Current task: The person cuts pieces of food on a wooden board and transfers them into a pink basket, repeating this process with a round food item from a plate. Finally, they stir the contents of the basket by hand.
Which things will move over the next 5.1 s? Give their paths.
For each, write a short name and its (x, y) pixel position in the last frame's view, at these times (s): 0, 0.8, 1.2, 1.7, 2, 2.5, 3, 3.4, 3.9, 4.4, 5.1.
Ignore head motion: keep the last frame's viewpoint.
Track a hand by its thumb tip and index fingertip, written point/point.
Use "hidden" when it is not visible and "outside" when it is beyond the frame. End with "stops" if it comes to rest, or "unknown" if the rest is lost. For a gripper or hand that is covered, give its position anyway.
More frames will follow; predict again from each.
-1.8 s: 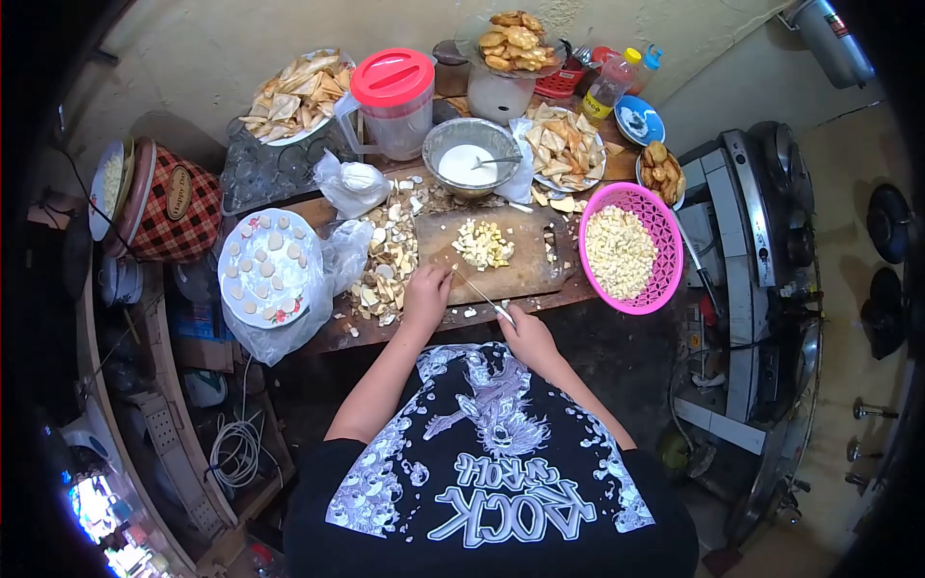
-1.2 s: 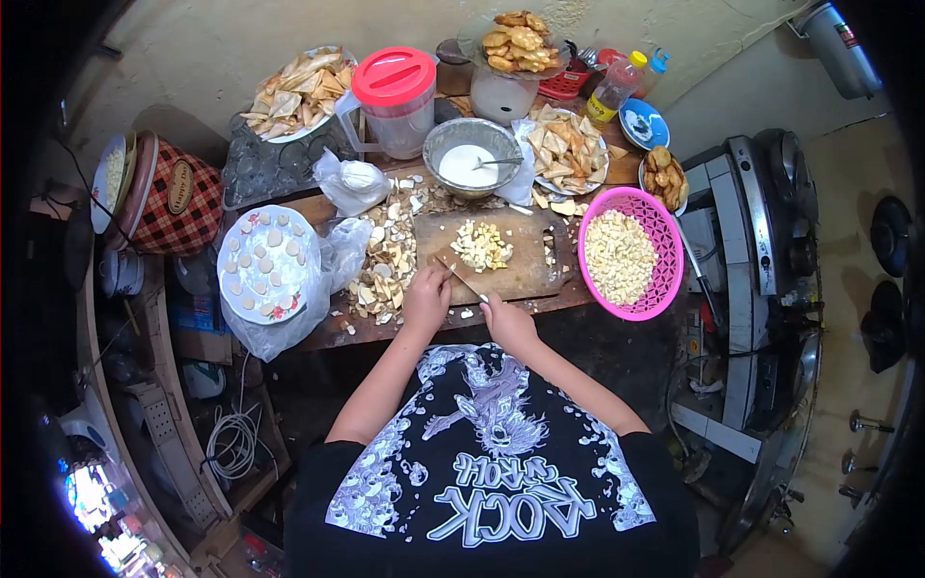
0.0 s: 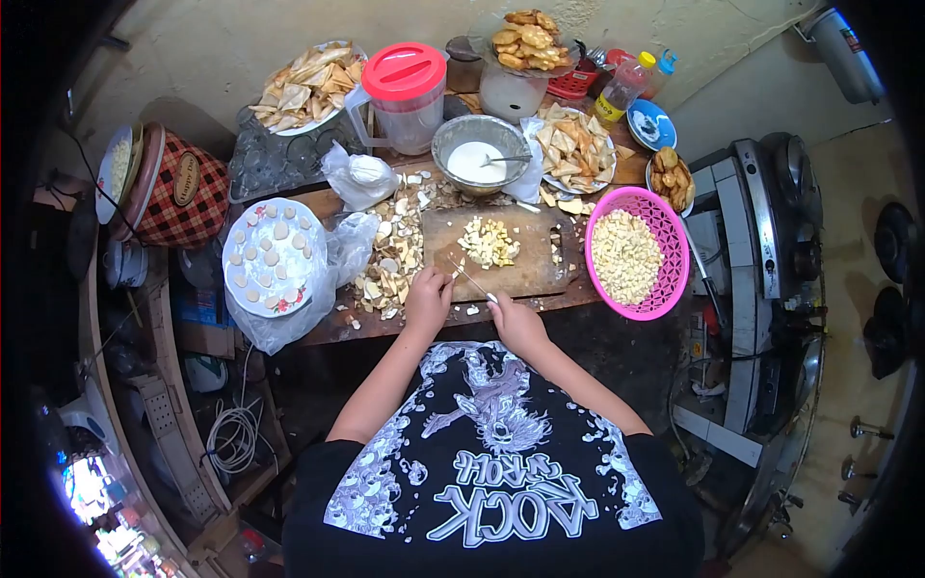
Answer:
kitchen knife: (480, 288) (513, 267) (619, 272) (679, 278) (674, 270) (673, 267) (675, 265) (658, 268) (513, 287) (495, 275) (485, 280)
small pale food sliver: hidden hidden hidden hidden hidden hidden hidden (594, 236) (444, 252) (456, 266) (460, 262)
left hand: (451, 283)/(448, 283) (443, 269)/(436, 275) (528, 257)/(524, 259) (621, 253)/(617, 249) (636, 240)/(630, 234) (650, 236)/(647, 231) (628, 254)/(627, 247) (593, 245)/(589, 239) (444, 262)/(440, 261) (452, 274)/(446, 274) (454, 272)/(450, 271)
right hand: (490, 306)/(500, 305) (523, 299)/(529, 301) (617, 301)/(613, 303) (674, 302)/(664, 303) (676, 294)/(666, 302) (675, 291)/(668, 301) (680, 287)/(671, 298) (665, 288)/(658, 299) (537, 303)/(538, 305) (510, 297)/(517, 303) (500, 299)/(510, 300)

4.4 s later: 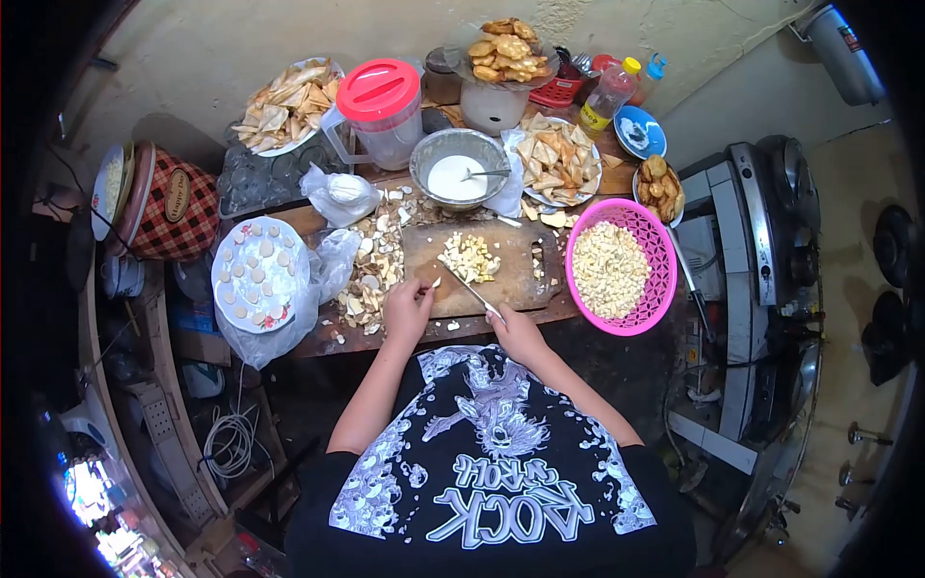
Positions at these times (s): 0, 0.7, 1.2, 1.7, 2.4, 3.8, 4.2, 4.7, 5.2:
kitchen knife: (474, 292) (465, 296) (471, 303) (463, 297) (653, 284) (666, 269) stops
left hand: (431, 291)/(425, 290) (433, 289)/(429, 288) (435, 287)/(429, 287) (435, 289)/(431, 290) (599, 261)/(597, 249) (616, 245)/(620, 239) (617, 246)/(615, 239) (612, 266)/(603, 261) (612, 256)/(603, 253)
right hand: (488, 314)/(496, 319) (479, 316)/(490, 316) (487, 321)/(498, 319) (478, 314)/(489, 312) (646, 309)/(649, 303) (664, 299)/(657, 294) stops

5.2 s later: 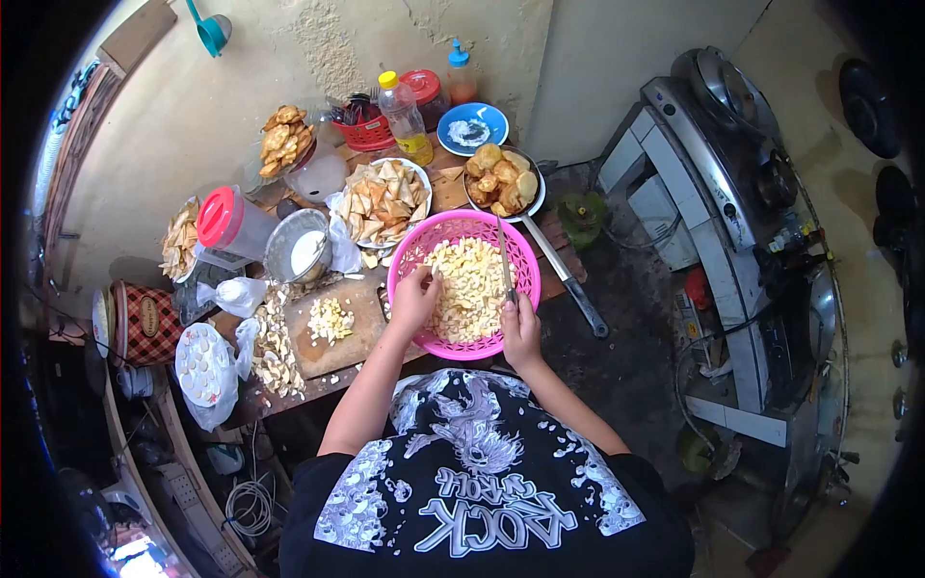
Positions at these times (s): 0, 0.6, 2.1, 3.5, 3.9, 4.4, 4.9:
kitchen knife: (506, 266) (494, 265) (331, 348) (325, 351) (335, 355) (328, 357) (327, 356)
bunch of pale food strips: (428, 282) (363, 286) (301, 349) stops
left hand: (439, 279)/(434, 278) (360, 282)/(366, 277) (304, 356)/(298, 343) (304, 351)/(301, 351) (307, 351)/(299, 348) (303, 354)/(300, 355) (305, 355)/(303, 355)
right hand: (507, 304)/(504, 303) (497, 299)/(488, 306) (340, 368)/(354, 369) (336, 364)/(351, 362) (347, 365)/(363, 364) (340, 368)/(356, 366) (336, 368)/(353, 367)

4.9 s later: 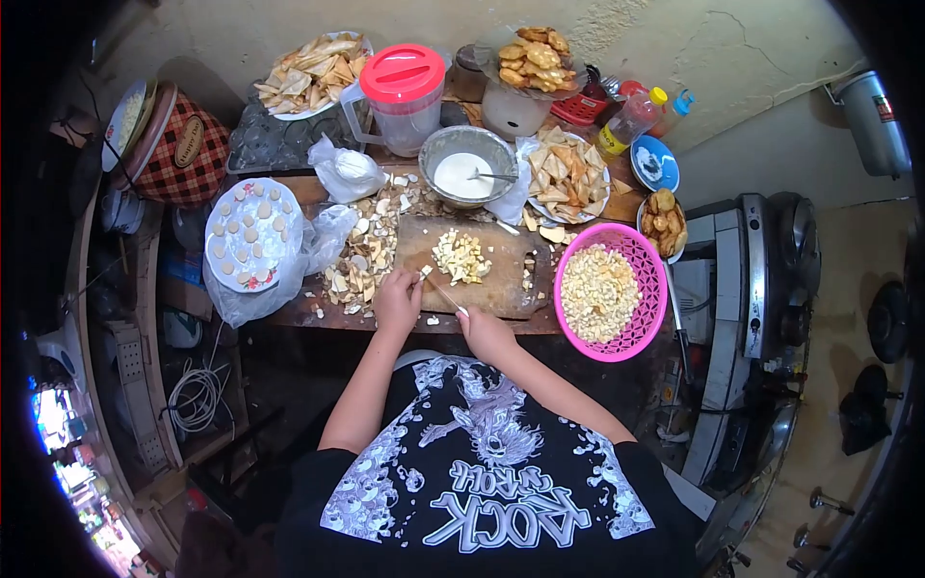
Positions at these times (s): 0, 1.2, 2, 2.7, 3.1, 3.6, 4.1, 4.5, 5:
kitchen knife: (447, 296) (447, 301) (451, 298) (441, 302) (450, 297) (457, 295) (544, 290) (651, 314) (662, 314)
left hand: (419, 284)/(415, 282) (419, 284)/(412, 284) (420, 288)/(410, 282) (415, 292)/(411, 291) (415, 290)/(410, 287) (425, 277)/(419, 275) (434, 269)/(432, 249) (573, 301)/(582, 279) (596, 339)/(622, 300)
right hand: (459, 315)/(471, 319) (461, 319)/(473, 321) (465, 316)/(476, 320) (454, 321)/(468, 322) (463, 317)/(473, 317) (472, 315)/(477, 322) (546, 313)/(542, 309) (640, 340)/(626, 340) (656, 337)/(642, 344)

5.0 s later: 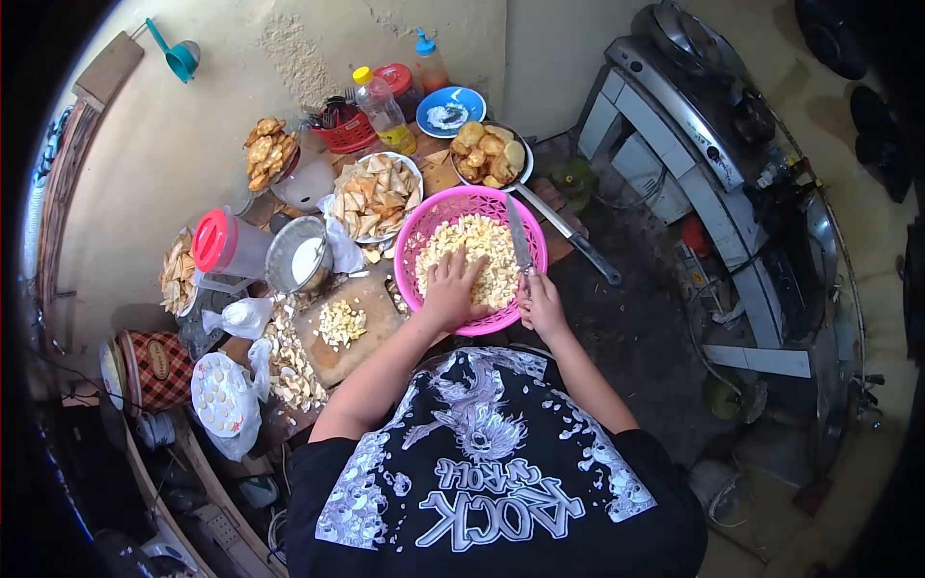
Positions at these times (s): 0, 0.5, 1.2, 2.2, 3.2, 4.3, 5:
left hand: (488, 310)/(483, 258) (504, 277)/(511, 260) (497, 274)/(508, 262) (475, 257)/(470, 259) (472, 272)/(465, 271) (460, 268)/(458, 261) (456, 259)/(449, 261)
right hand: (532, 268)/(522, 286) (545, 259)/(532, 277) (546, 255)/(534, 275) (548, 256)/(535, 277) (538, 264)/(527, 284) stops

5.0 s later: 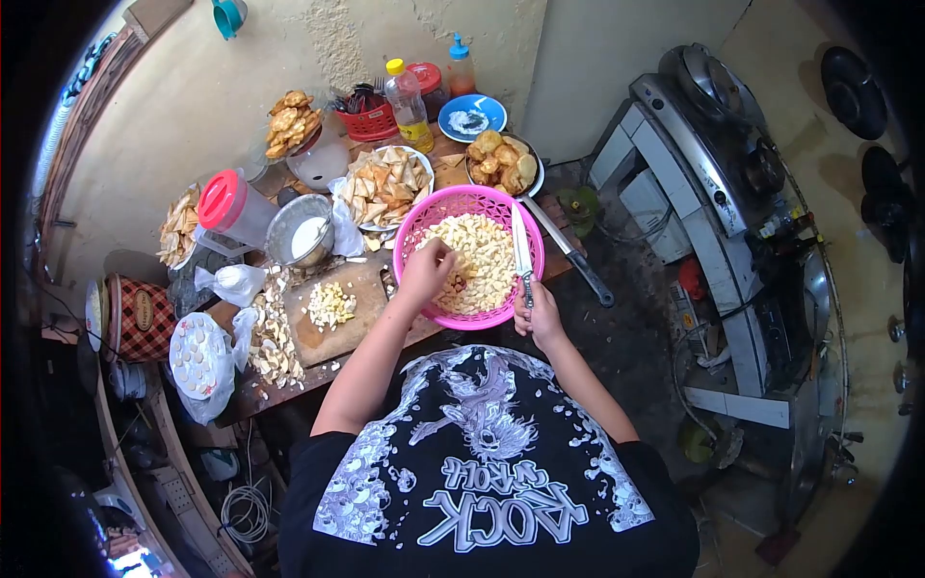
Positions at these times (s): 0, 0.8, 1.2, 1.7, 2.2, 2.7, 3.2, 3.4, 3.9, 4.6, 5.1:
kitchen knife: (522, 251) (455, 298) (449, 290) (321, 344) (322, 343) (323, 348) (319, 340) (320, 347) (320, 346) (322, 353) (316, 344)
round pale food slice: hidden (433, 273) (388, 282) (271, 345) (299, 336) stops
left hand: (455, 258)/(448, 259) (425, 268)/(429, 266) (383, 283)/(387, 279) (279, 337)/(277, 336) (304, 345)/(300, 336) (304, 343)/(302, 337) (304, 342)/(302, 339) (304, 342)/(301, 339) (300, 344)/(299, 340) stops
right hand: (535, 275)/(520, 293) (466, 317)/(471, 319) (455, 320)/(459, 324) (333, 358)/(347, 355) (328, 357)/(345, 361) (332, 363)/(345, 367) (327, 356)/(339, 359) (327, 363)/(339, 366) (325, 360)/(337, 362) (329, 368)/(341, 370) (324, 362)/(336, 364)

